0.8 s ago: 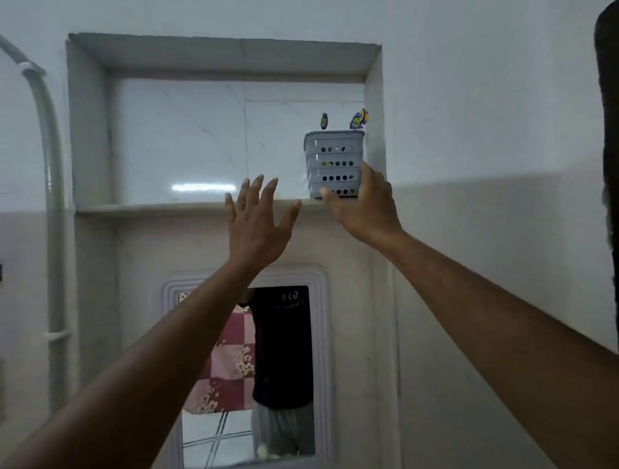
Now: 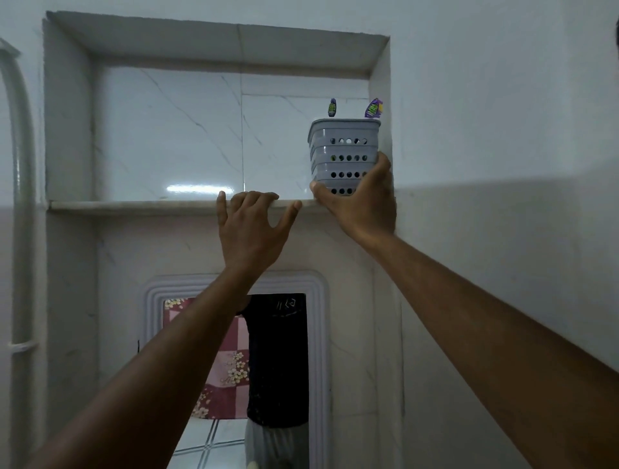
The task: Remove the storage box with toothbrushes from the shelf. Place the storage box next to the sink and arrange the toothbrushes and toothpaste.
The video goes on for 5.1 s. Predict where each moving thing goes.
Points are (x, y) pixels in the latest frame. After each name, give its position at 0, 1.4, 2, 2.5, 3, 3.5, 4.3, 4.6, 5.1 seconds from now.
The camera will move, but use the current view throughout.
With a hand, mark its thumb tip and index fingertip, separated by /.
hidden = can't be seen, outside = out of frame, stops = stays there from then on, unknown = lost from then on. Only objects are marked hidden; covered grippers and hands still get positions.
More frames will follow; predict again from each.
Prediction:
gray perforated toothbrush storage box: (344, 158) outside outside outside outside outside outside outside outside
left hand: (296, 202)/(275, 199) outside outside outside outside outside outside outside outside
right hand: (313, 183)/(377, 154) outside outside outside outside outside outside outside outside

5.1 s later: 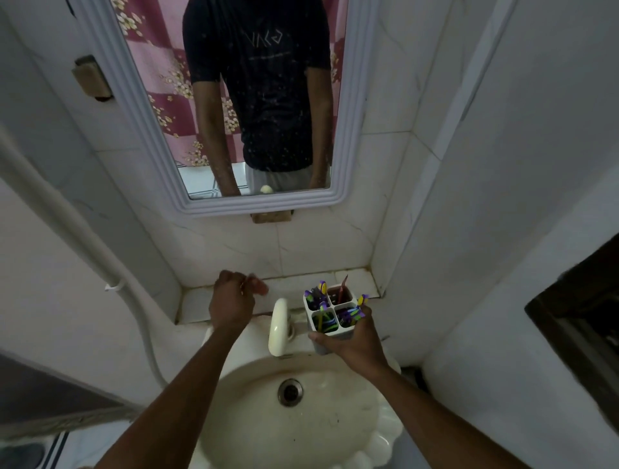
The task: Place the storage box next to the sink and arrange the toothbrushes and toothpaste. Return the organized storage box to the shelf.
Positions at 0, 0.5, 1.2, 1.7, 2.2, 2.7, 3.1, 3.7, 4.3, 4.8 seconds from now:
gray perforated toothbrush storage box: (333, 316) (336, 318) (338, 320) (335, 320) (346, 287) (518, 42) hidden hidden hidden hidden
flattened red toothpaste tube: (341, 291) (342, 292) (344, 298) (343, 299) (352, 246) outside hidden hidden hidden hidden
red toothpaste tube with white cap: (254, 285) (323, 297) (329, 332) (327, 330) (335, 270) outside hidden hidden hidden hidden
left hand: (252, 277)/(254, 287) (311, 269)/(311, 273) (321, 323)/(314, 325) (303, 292)/(305, 294) (305, 268)/(298, 256) (367, 28)/(340, 11) outside unknown
right hand: (310, 337)/(344, 308) (311, 340)/(345, 310) (311, 344)/(344, 318) (305, 342)/(357, 310) (320, 294)/(367, 265) outside unknown

